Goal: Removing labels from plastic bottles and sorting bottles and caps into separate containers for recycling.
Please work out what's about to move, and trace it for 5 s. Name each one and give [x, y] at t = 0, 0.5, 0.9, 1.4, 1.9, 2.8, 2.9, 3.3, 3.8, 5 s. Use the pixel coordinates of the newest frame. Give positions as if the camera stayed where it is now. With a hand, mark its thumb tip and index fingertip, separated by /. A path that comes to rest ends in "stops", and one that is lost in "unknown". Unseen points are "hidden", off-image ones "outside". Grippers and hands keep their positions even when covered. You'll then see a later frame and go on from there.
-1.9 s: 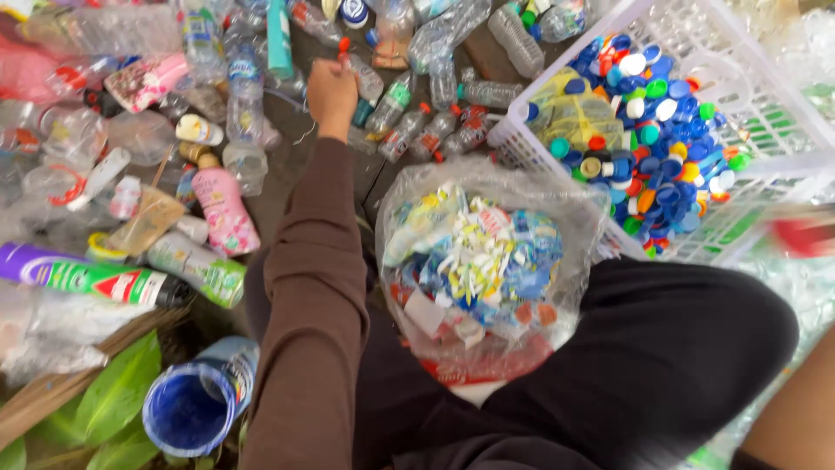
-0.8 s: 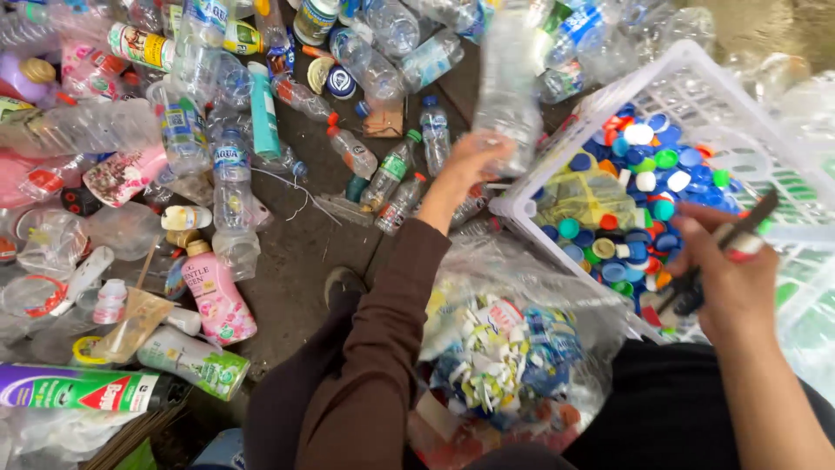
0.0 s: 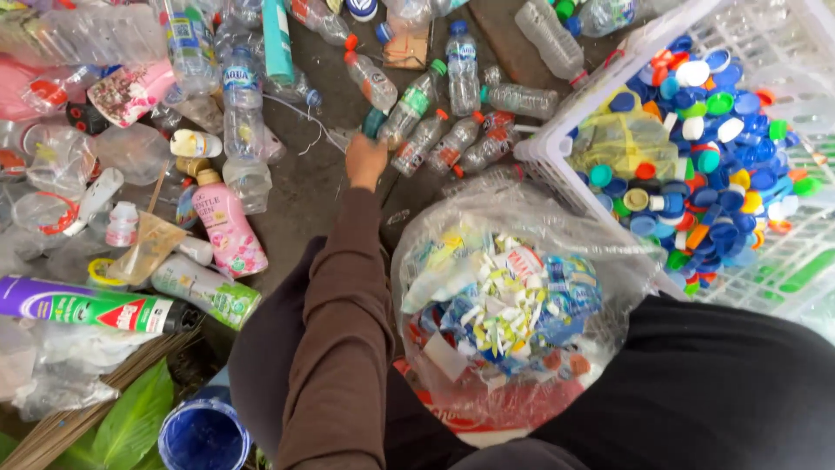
red and white utility knife: hidden hidden hidden [690, 302] [651, 323] [687, 305] [694, 303] [671, 310] [695, 232] [540, 349]
clear Sprite bottle: [410, 110] [413, 100] [516, 100] outside outside outside outside outside outside outside
green bottle cap: [438, 68] [438, 68] [579, 4] [729, 423] [651, 374] [660, 372] [667, 360] [641, 344] hidden hidden
green Sprite label: [415, 101] [419, 90] [536, 86] outside outside outside [593, 469] outside outside outside
left hand: [384, 139]/[367, 142] [418, 130]/[398, 141] [458, 79]/[435, 68] [469, 384]/[446, 322] [456, 321]/[487, 324] [507, 361]/[553, 353] [517, 342]/[554, 359] [524, 344]/[557, 356] [516, 317]/[534, 300] [493, 268]/[494, 237]

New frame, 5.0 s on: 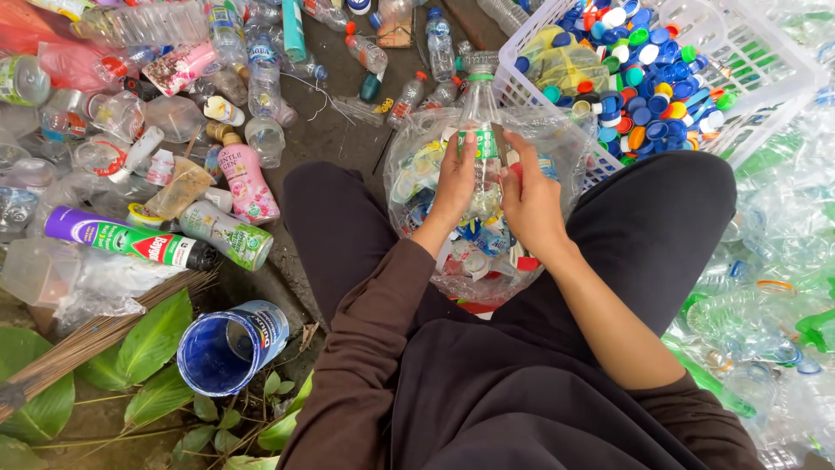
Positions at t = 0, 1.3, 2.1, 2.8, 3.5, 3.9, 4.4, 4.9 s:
red and white utility knife: [518, 196] [515, 217] [521, 197] [541, 185] [548, 184] [536, 188] [537, 202] [537, 201]
clear Sprite bottle: [480, 146] [473, 138] [480, 140] [501, 144] [499, 143] [489, 150] [500, 156] [501, 156]
green Sprite label: [479, 142] [473, 134] [478, 141] [497, 148] [501, 143] [514, 162] [503, 160] [504, 160]
left hand: [476, 134]/[477, 125] [452, 127]/[461, 107] [467, 130]/[471, 111] [530, 187]/[484, 132] [504, 168]/[490, 153] [518, 183]/[473, 139] [515, 179]/[484, 141] [515, 182]/[483, 136]
right hand: [508, 172]/[506, 133] [503, 191]/[505, 149] [505, 178]/[509, 134] [525, 156]/[530, 152] [543, 149]/[535, 136] [520, 159]/[524, 153] [529, 165]/[531, 155] [524, 167]/[529, 169]

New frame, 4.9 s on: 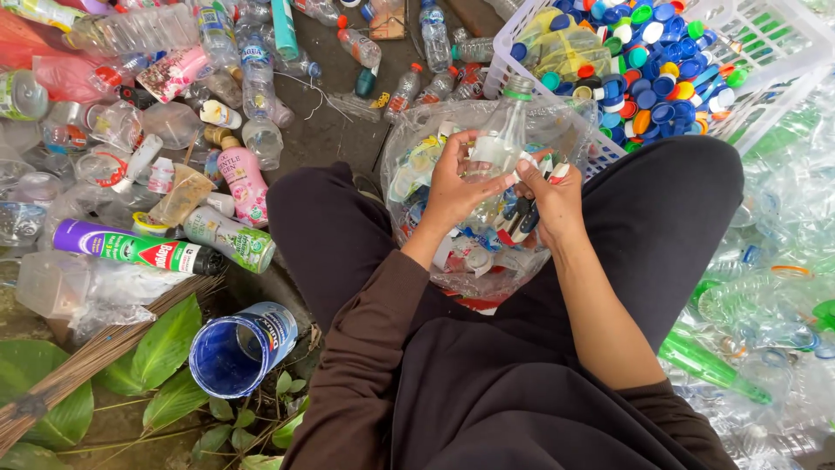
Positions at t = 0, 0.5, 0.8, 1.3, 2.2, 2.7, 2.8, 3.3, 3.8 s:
red and white utility knife: [536, 196] [535, 194] [536, 191] [536, 194] [517, 195] outside [810, 409] [743, 404] [671, 41]
clear Sprite bottle: [497, 151] [495, 152] [496, 152] [482, 149] [470, 131] hidden hidden hidden hidden
green Sprite label: [502, 154] [508, 158] [504, 156] [521, 155] [494, 142] [480, 135] stops
left hand: [512, 178]/[478, 132] [499, 168]/[492, 138] [507, 172]/[478, 136] [476, 151]/[484, 145] [490, 147]/[458, 125] [361, 115]/[395, 108] [340, 110]/[374, 100] [235, 38]/[259, 29] outside
right hand: [521, 162]/[526, 164] [527, 159]/[530, 161] [516, 162]/[522, 164] [527, 160]/[544, 159] [479, 213]/[496, 176] outside outside [778, 393]/[798, 382] outside

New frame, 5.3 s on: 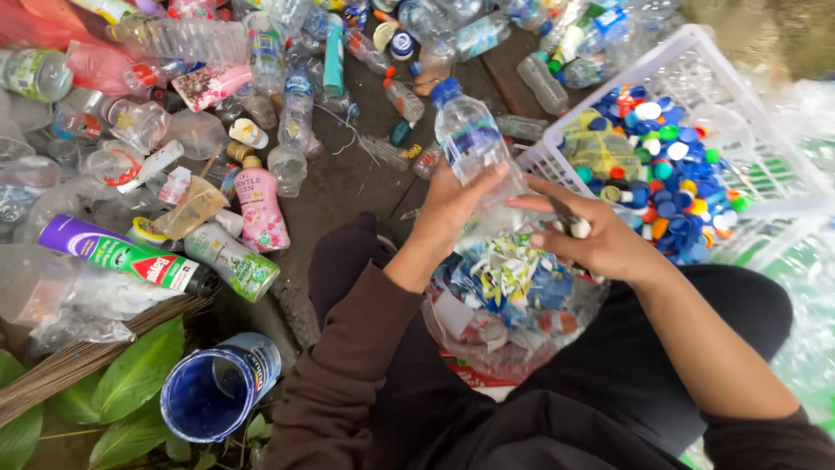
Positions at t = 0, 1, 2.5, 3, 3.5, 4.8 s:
red and white utility knife: [570, 219] [619, 213] hidden hidden [651, 190] [537, 290]
clear Aqua water bottle: [478, 157] [514, 215] [191, 423] [182, 407] [201, 288] [499, 202]
blue bottle cap: [446, 91] [566, 163] hidden hidden hidden hidden
blue Aqua label: [472, 141] [518, 209] hidden hidden [172, 277] [501, 195]
left hand: [502, 172]/[480, 158] [524, 298]/[528, 256] [143, 457]/[180, 426] [159, 427]/[160, 412] [185, 343]/[198, 321] [513, 229]/[488, 211]
right hand: [540, 235]/[522, 199] [582, 223]/[573, 199] unknown

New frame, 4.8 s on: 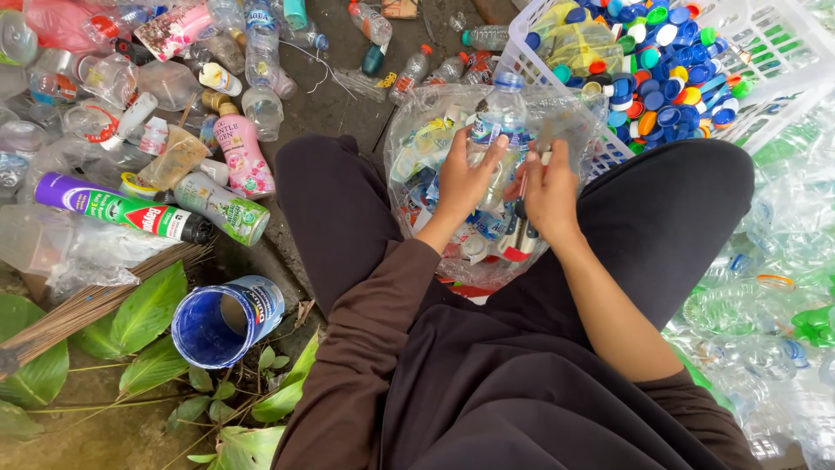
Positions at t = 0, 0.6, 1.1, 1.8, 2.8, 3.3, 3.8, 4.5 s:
red and white utility knife: [527, 209] [519, 195] [510, 235] [516, 209] [524, 188] [538, 176] [544, 169] [579, 151]
clear Aqua water bottle: [497, 141] [495, 139] [482, 131] [490, 136] [484, 134] [493, 132] [504, 139] [509, 142]
blue Aqua label: [500, 133] [495, 134] [482, 128] [489, 134] [486, 131] [493, 134] [502, 142] [515, 132]
left hand: [504, 140]/[478, 127] [506, 143]/[477, 128] [491, 137]/[462, 122] [502, 145]/[472, 127] [495, 143]/[463, 123] [509, 153]/[473, 120] [514, 163]/[484, 126] [480, 156]/[503, 140]
right hand: [534, 155]/[534, 149] [510, 160]/[521, 157] [498, 188]/[509, 186] [510, 159]/[520, 159] [502, 155]/[524, 141] [525, 133]/[526, 134] [543, 138]/[541, 136] [575, 131]/[579, 128]

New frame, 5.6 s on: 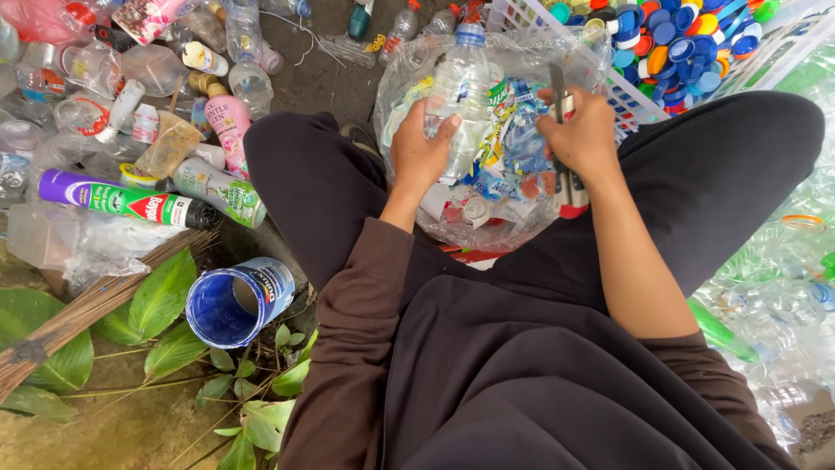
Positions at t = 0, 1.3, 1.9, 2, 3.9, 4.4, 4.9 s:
red and white utility knife: [566, 144] [549, 138] [551, 118] [557, 112] [738, 129] [677, 81] [612, 151]
clear Aqua water bottle: [457, 104] [493, 143] [503, 131] [508, 129] hidden hidden hidden
small orange-capped bottle: [401, 29] [401, 29] [401, 29] [401, 29] [408, 50] outside [521, 179]
left hand: [455, 121]/[441, 107] [494, 133]/[490, 123] [508, 128]/[497, 127] [525, 139]/[500, 122] [409, 68]/[387, 57] outside [503, 250]/[477, 193]
right hand: [542, 125]/[540, 101] [516, 114]/[518, 106] [513, 111]/[524, 105] [518, 105]/[529, 105] [795, 40]/[791, 38] [709, 7]/[684, 3] [590, 108]/[573, 109]

